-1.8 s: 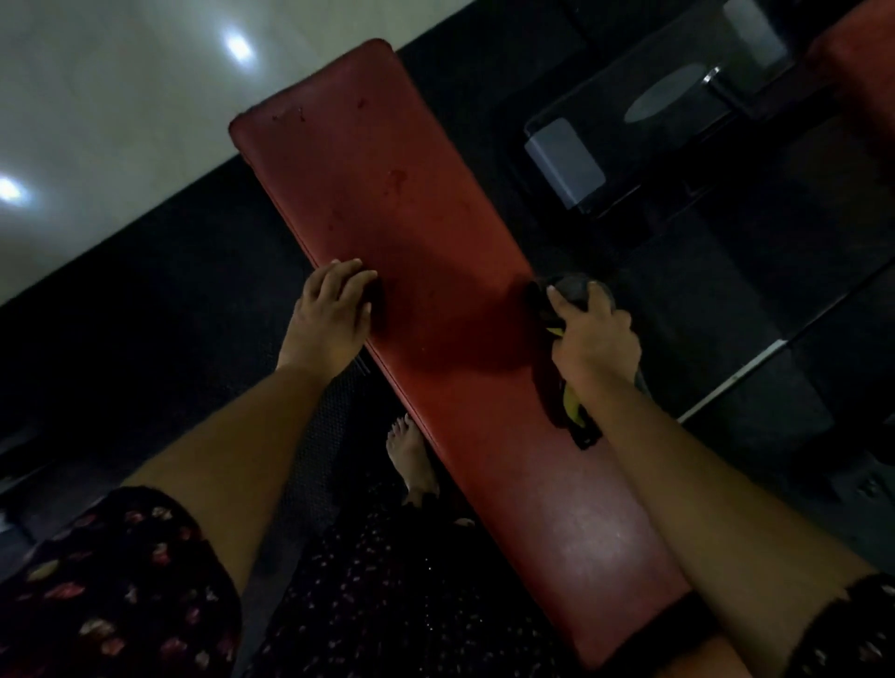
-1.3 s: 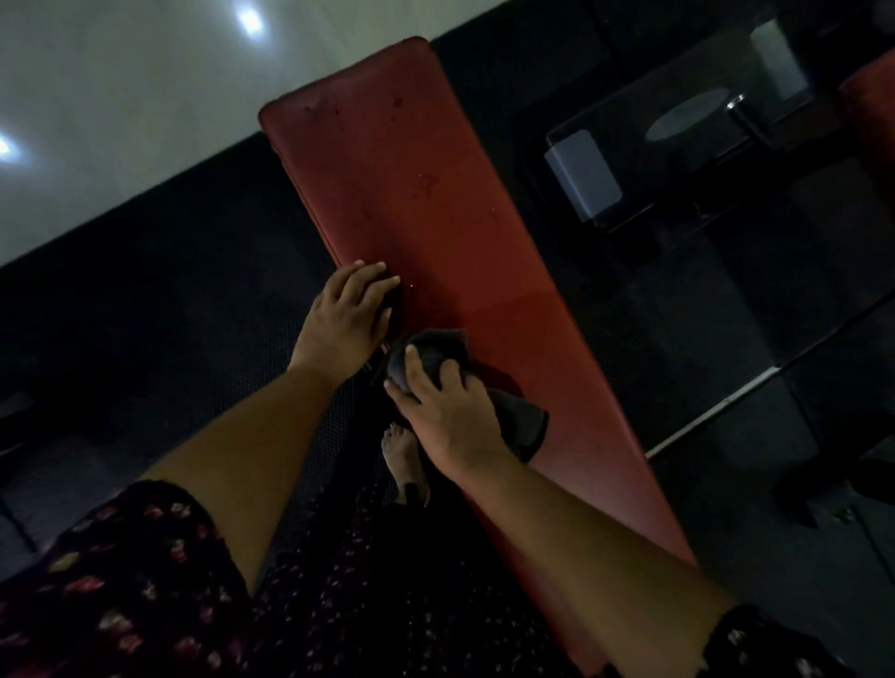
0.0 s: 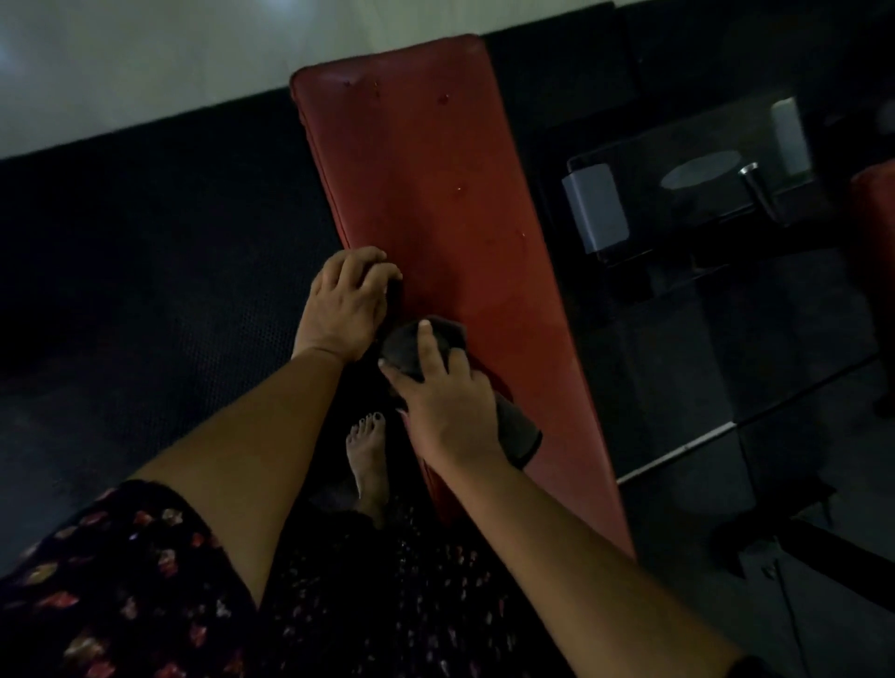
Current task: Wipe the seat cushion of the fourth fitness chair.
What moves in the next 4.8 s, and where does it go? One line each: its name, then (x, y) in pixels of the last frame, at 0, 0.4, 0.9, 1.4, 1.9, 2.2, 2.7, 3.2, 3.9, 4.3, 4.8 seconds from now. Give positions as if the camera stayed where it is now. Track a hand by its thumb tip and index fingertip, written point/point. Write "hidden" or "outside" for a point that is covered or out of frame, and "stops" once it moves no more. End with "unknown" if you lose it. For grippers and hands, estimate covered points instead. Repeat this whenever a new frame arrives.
dark grey and yellow cloth: (450, 380) (578, 348) (445, 308) (535, 293) (507, 241) (538, 237) (451, 185) (498, 126) (469, 100) (395, 46) (395, 40)
left hand: (379, 285)/(385, 265) (367, 268)/(369, 229) (359, 264)/(370, 229) (371, 183)/(377, 137) (368, 160)/(373, 139) (365, 170)/(370, 151) (346, 154)/(332, 108) (473, 284)/(447, 237) (474, 286)/(455, 238) (432, 199)/(399, 151) (427, 200)/(398, 151)
right hand: (417, 399)/(396, 355) (549, 338)/(550, 289) (413, 332)/(391, 297) (489, 321)/(484, 267) (484, 251)/(463, 206) (503, 230)/(501, 178) (414, 191)/(391, 149) (476, 148)/(445, 114) (494, 147)/(447, 131) (406, 75)/(352, 55) (415, 55)/(361, 35)

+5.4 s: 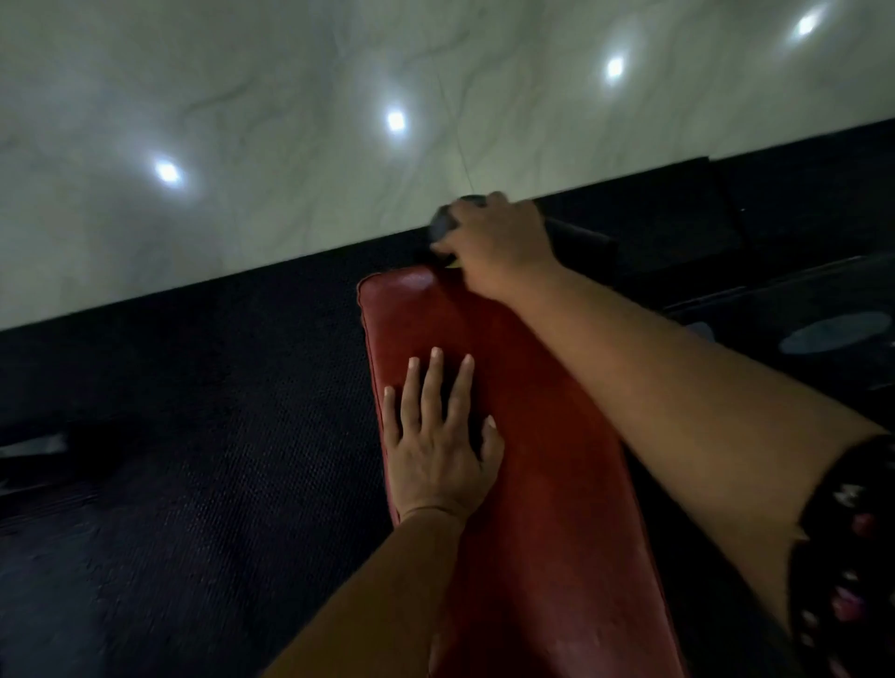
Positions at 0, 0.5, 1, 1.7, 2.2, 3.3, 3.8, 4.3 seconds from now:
dark grey and yellow cloth: (482, 231) (618, 373) (608, 335) (658, 476) (677, 538) (659, 578) outside outside
left hand: (484, 414)/(458, 359) (568, 322)/(553, 269) (560, 328)/(538, 275) (573, 348)/(581, 296) (586, 362)/(584, 326) (581, 367)/(588, 327) (627, 480)/(625, 425) (651, 673)/(663, 592)
right hand: (471, 247)/(443, 225) (604, 355)/(598, 287) (589, 343)/(591, 286) (632, 469)/(630, 408) (647, 530)/(648, 467) (653, 537)/(651, 481) outside/(681, 641) outside

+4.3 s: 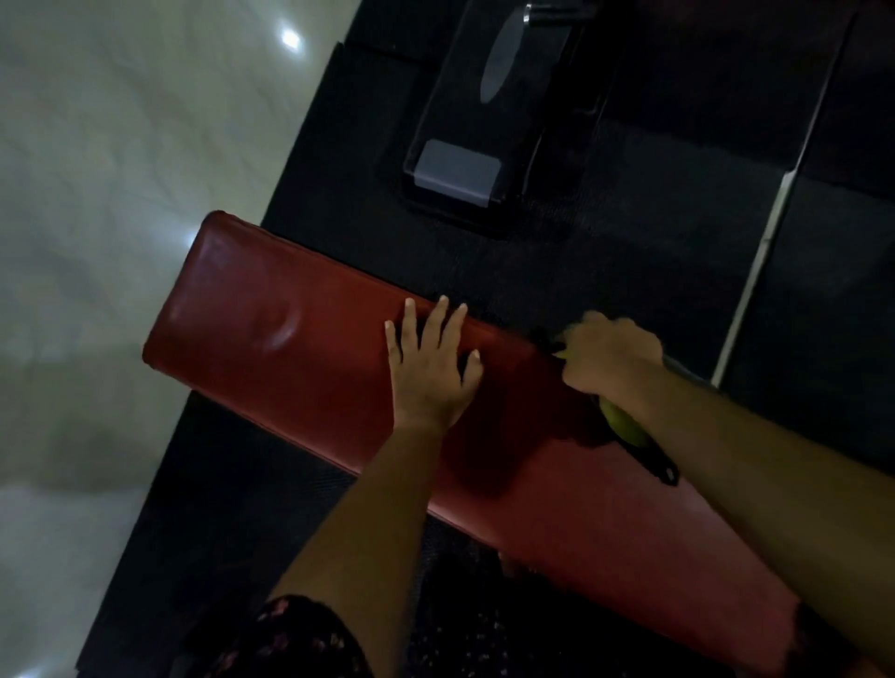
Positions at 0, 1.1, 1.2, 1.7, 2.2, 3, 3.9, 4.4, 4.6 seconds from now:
dark grey and yellow cloth: (615, 405) (727, 474) (735, 478) (809, 488) (834, 569) (799, 637) outside (642, 674) (685, 667)
left hand: (471, 351)/(453, 308) (645, 418)/(621, 374) (671, 427)/(642, 380) (726, 452)/(712, 399) (756, 527)/(779, 483) (745, 544)/(783, 510) (646, 576)/(701, 570) (634, 580)/(688, 571) (594, 563)/(650, 552)
right hand: (568, 361)/(560, 334) (690, 423)/(678, 383) (699, 436)/(679, 389) (782, 476)/(767, 421) (838, 540)/(848, 478) (831, 607)/(837, 550) outside (682, 677)/outside outside

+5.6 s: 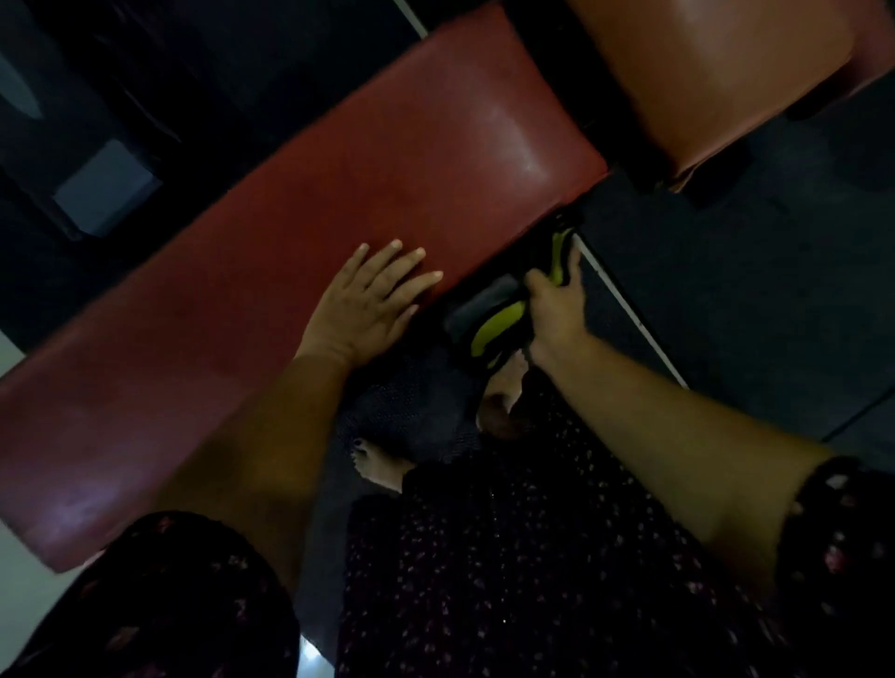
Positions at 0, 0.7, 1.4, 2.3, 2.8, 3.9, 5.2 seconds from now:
dark grey and yellow cloth: (509, 305) (426, 340) (319, 425) (306, 391) (227, 431) (156, 474) outside
left hand: (410, 301)/(429, 264) (276, 389)/(279, 344) (200, 447)/(186, 400) (154, 467)/(111, 457) (127, 497)/(79, 498) (75, 531)/(25, 531) (111, 472)/(62, 546)
right hand: (523, 280)/(567, 246) (437, 326)/(472, 303) (322, 395)/(353, 369) (311, 444)/(274, 449) (230, 500)/(217, 508) (181, 530)/(171, 529) outside

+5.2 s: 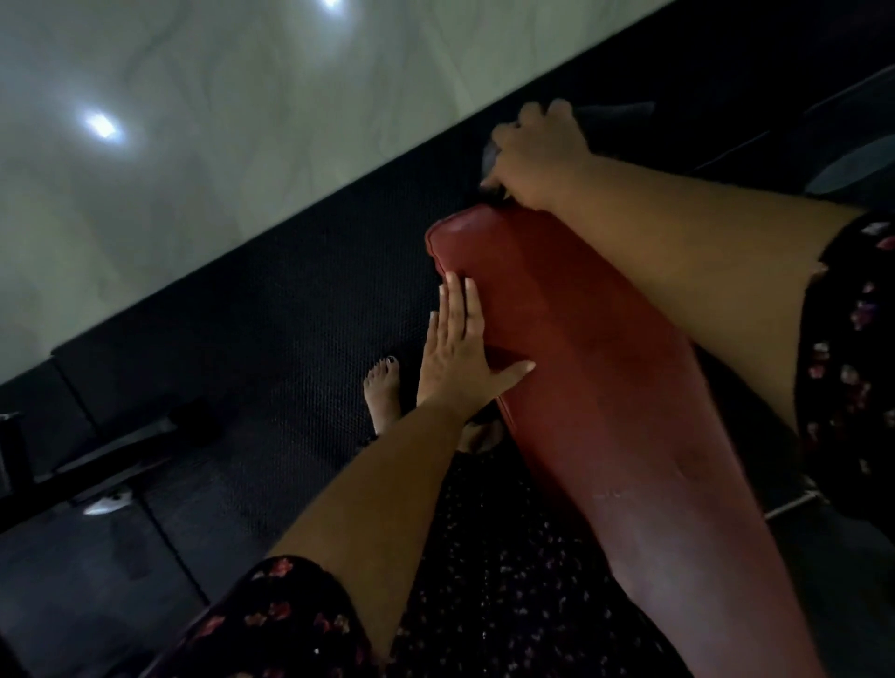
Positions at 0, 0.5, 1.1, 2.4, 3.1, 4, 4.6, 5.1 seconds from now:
dark grey and yellow cloth: (538, 151) (655, 191) (677, 301) outside hidden outside outside outside
left hand: (535, 360)/(464, 278) (581, 276)/(542, 172) (589, 294)/(575, 168) outside unknown
right hand: (500, 174)/(484, 160) (639, 187)/(601, 147) (663, 266)/(653, 222) outside unknown

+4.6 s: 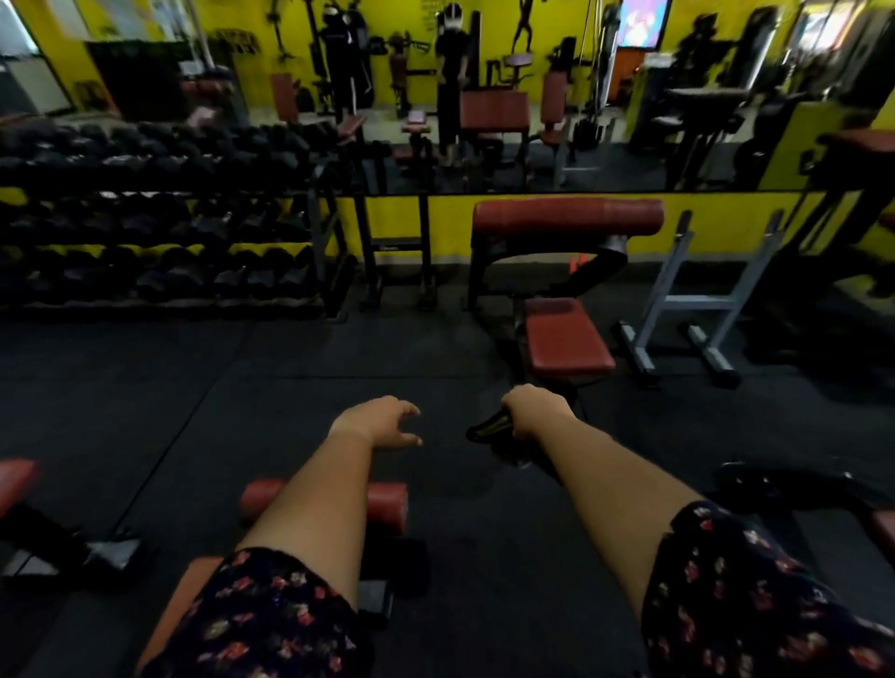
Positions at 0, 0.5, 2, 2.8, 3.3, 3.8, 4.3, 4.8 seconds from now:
dark grey and yellow cloth: (501, 431) (482, 347) (358, 231) (216, 231) (149, 270) (61, 324) outside outside
left hand: (420, 442)/(417, 410) (429, 358)/(430, 341) (331, 232)/(324, 229) (198, 240)/(179, 242) (150, 294)/(128, 301) (64, 344)/(35, 357) outside outside
right hand: (525, 429)/(514, 423) (502, 344)/(493, 341) (368, 225)/(362, 226) (221, 224)/(214, 226) (148, 261)/(139, 267) (61, 311)/(49, 323) outside outside

